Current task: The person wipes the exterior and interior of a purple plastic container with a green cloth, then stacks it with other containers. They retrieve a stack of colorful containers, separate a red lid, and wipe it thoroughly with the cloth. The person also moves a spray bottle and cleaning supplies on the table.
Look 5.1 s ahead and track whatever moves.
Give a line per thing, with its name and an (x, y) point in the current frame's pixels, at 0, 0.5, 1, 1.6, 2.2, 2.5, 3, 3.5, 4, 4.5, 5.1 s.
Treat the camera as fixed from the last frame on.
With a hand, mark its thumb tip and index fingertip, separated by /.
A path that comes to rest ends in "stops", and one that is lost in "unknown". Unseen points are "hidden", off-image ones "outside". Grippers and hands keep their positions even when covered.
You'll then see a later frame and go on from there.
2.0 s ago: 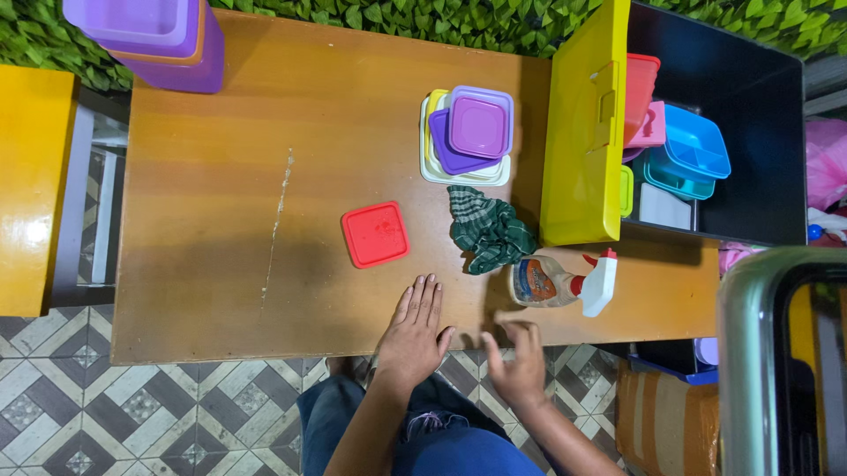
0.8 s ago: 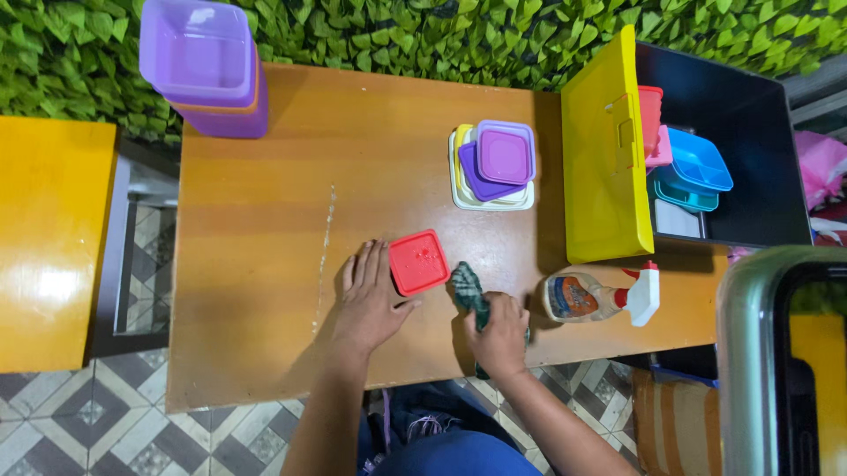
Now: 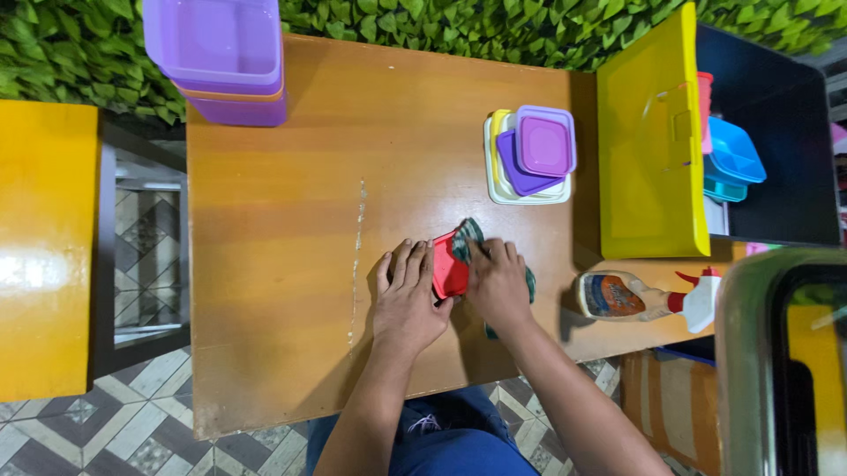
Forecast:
green checked cloth: (491, 268) (485, 269) (483, 278) (498, 299) (508, 286) (489, 276) (489, 273) (511, 281) (515, 295) (501, 245) (499, 247)
left hand: (451, 301)/(426, 244) (433, 300)/(430, 243) (430, 291)/(426, 238) (457, 305)/(429, 243) (451, 300)/(426, 241) (439, 291)/(425, 237) (428, 282)/(426, 235) (467, 305)/(425, 240) stops
right hand: (475, 269)/(473, 243) (456, 271)/(458, 248) (449, 292)/(436, 265) (467, 306)/(469, 290) (471, 274)/(470, 262) (442, 272)/(437, 263) (448, 279)/(433, 258) (494, 281)/(486, 263) (485, 288)/(496, 284) (470, 225)/(476, 222) (468, 227)/(469, 221)

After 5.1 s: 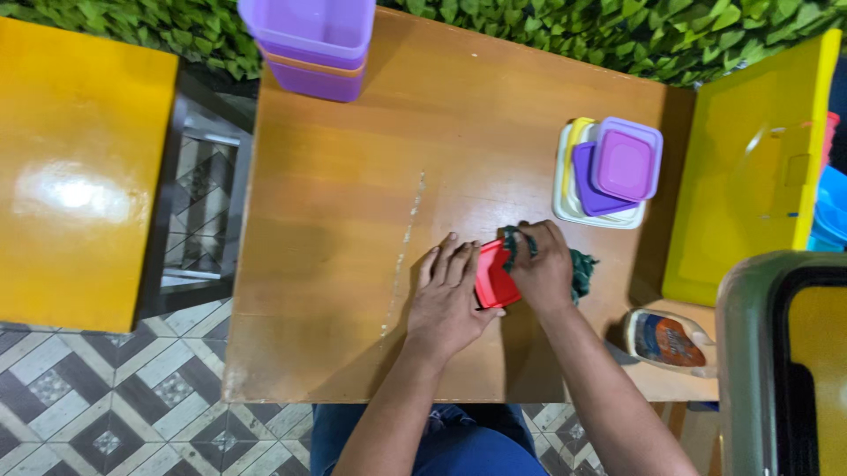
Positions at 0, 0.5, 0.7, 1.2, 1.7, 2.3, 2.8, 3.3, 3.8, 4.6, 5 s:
red square plastic lid: (500, 275) (516, 272) (514, 273) (514, 282) (507, 284) (489, 293) (489, 294) (491, 297) (486, 297) (501, 289) (499, 287)
green checked cloth: (549, 264) (552, 269) (561, 274) (569, 302) (563, 281) (571, 334) (570, 335) (551, 288) (553, 297) (570, 350) (569, 312)
left hand: (501, 315)/(473, 243) (497, 309)/(475, 242) (486, 293)/(474, 246) (491, 286)/(486, 253) (484, 287)/(484, 250) (499, 322)/(463, 269) (499, 333)/(464, 270) (495, 335)/(472, 268) (492, 335)/(468, 268) (488, 308)/(469, 271) (484, 304)/(468, 267)
right hand: (520, 237)/(522, 231) (517, 247)/(519, 239) (530, 248)/(537, 246) (538, 272)/(543, 272) (527, 250)/(532, 247) (523, 299)/(529, 286) (520, 306)/(527, 292) (504, 267)/(499, 248) (505, 274)/(501, 253) (518, 319)/(524, 309) (525, 278)/(530, 261)

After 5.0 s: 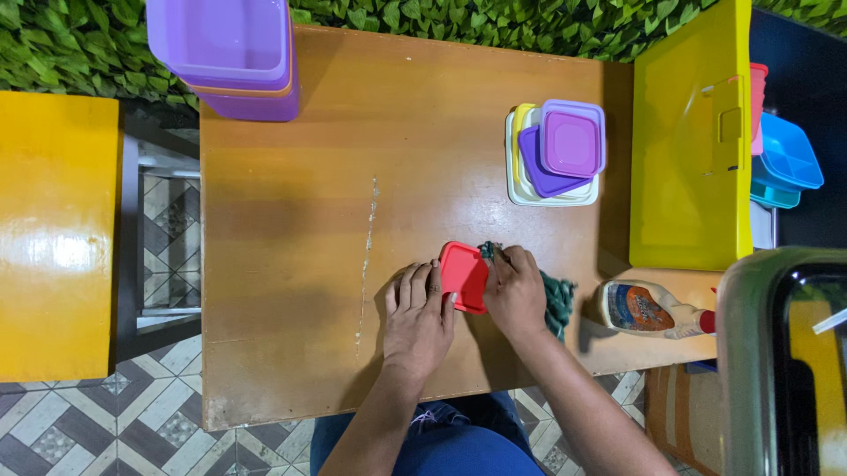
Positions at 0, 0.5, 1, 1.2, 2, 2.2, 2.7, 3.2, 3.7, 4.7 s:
red square plastic lid: (466, 278) (467, 284) (471, 301) (469, 298) (473, 296) (478, 299) (477, 304) (473, 297) (468, 296) (461, 292)
green checked cloth: (537, 292) (527, 267) (554, 325) (549, 322) (532, 286) (553, 303) (552, 305) (530, 308) (518, 309) (537, 312)
left hand: (453, 296)/(433, 262) (455, 295)/(434, 260) (457, 290)/(434, 260) (467, 312)/(437, 276) (462, 309)/(438, 275) (464, 307)/(443, 271) (478, 340)/(455, 268) (454, 327)/(451, 264) (457, 321)/(444, 260) (457, 334)/(436, 258)
right hand: (491, 266)/(493, 248) (474, 263)/(463, 236) (495, 294)/(502, 282) (493, 291)/(500, 275) (478, 281)/(468, 255) (501, 288)/(498, 264) (496, 284)/(500, 274) (471, 296)/(467, 287) (459, 316)/(455, 309) (482, 320)/(478, 310)

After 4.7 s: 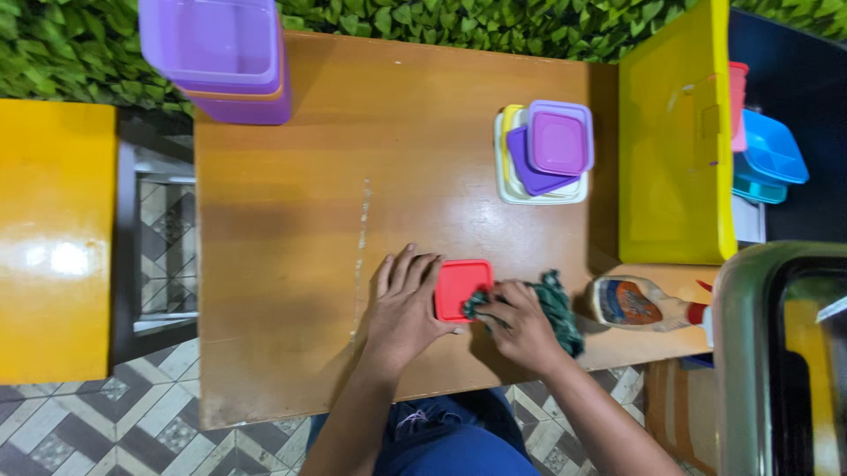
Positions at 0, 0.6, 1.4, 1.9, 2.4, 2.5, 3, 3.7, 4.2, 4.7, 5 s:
red square plastic lid: (464, 291) (470, 293) (476, 292) (477, 292) (475, 292) (476, 294) (475, 292) (476, 301) (470, 274) (454, 282) (457, 283)
green checked cloth: (540, 311) (550, 333) (525, 326) (526, 318) (541, 299) (548, 303) (549, 317) (561, 340) stops
left hand: (461, 333)/(440, 257) (464, 335)/(445, 261) (460, 321)/(453, 258) (461, 322)/(455, 258) (469, 334)/(452, 260) (471, 336)/(452, 262) (469, 333)/(451, 262) (475, 341)/(446, 270) (467, 292)/(447, 302) (437, 301)/(417, 322) (453, 325)/(425, 254)
right hand: (485, 320)/(481, 309) (494, 320)/(491, 309) (475, 326)/(469, 320) (468, 323)/(461, 314) (489, 278)/(489, 273) (498, 284)/(499, 276) (497, 288)/(500, 283) (525, 307)/(530, 304) (521, 311)/(526, 303) (514, 310)/(521, 302) (520, 304)/(526, 296)

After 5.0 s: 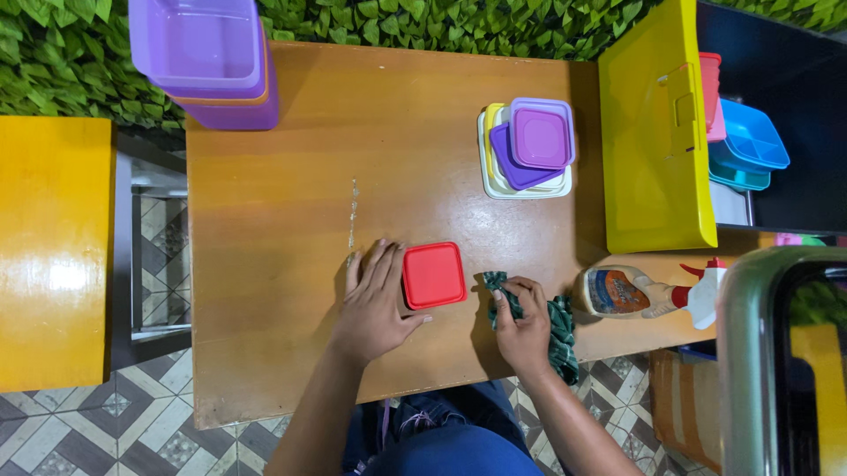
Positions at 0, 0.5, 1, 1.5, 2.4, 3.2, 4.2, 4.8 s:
green checked cloth: (539, 324) (516, 316) (510, 308) (499, 306) (472, 293) (510, 301) (478, 290) (473, 291)
left hand: (430, 316)/(400, 247) (429, 311)/(407, 242) (425, 310)/(403, 244) (423, 313)/(398, 243) (393, 294)/(399, 245) (420, 316)/(402, 246) (412, 312)/(403, 247) (401, 299)/(402, 246)
right hand: (497, 294)/(503, 286) (462, 298)/(462, 287) (458, 289)/(459, 276) (445, 294)/(443, 282) (415, 293)/(408, 279) (455, 293)/(451, 281) (423, 279)/(414, 272) (416, 289)/(403, 271)

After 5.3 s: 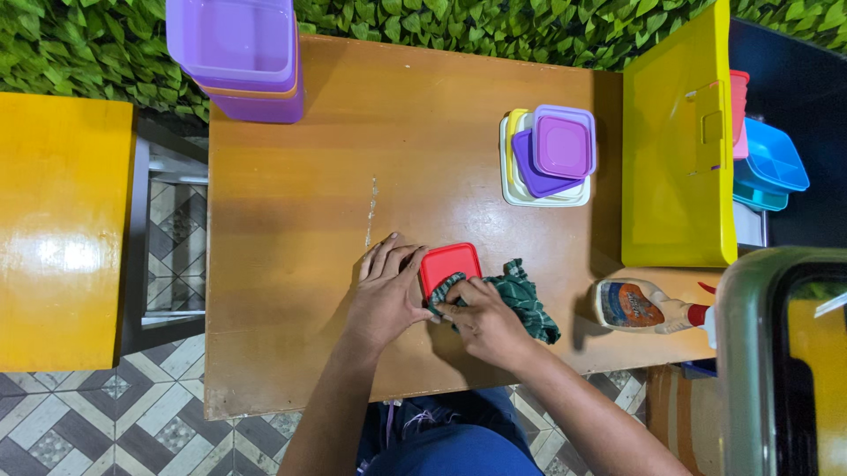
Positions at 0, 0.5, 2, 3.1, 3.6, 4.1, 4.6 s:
red square plastic lid: (451, 275) (460, 274) (454, 278) (455, 275) (467, 267) stops
green checked cloth: (510, 301) (521, 300) (531, 282) (512, 300) (539, 295) (541, 291) (527, 276)
left hand: (434, 321)/(426, 248) (443, 318)/(433, 248) (445, 322)/(424, 250) (445, 317)/(425, 251) (467, 317)/(427, 243) (449, 300)/(434, 243) (460, 305)/(430, 240)
right hand: (460, 325)/(438, 309) (473, 320)/(454, 307) (479, 267)/(471, 243) (469, 327)/(447, 306) (505, 282)/(505, 270) (472, 276)/(468, 258) (463, 268)/(453, 248)

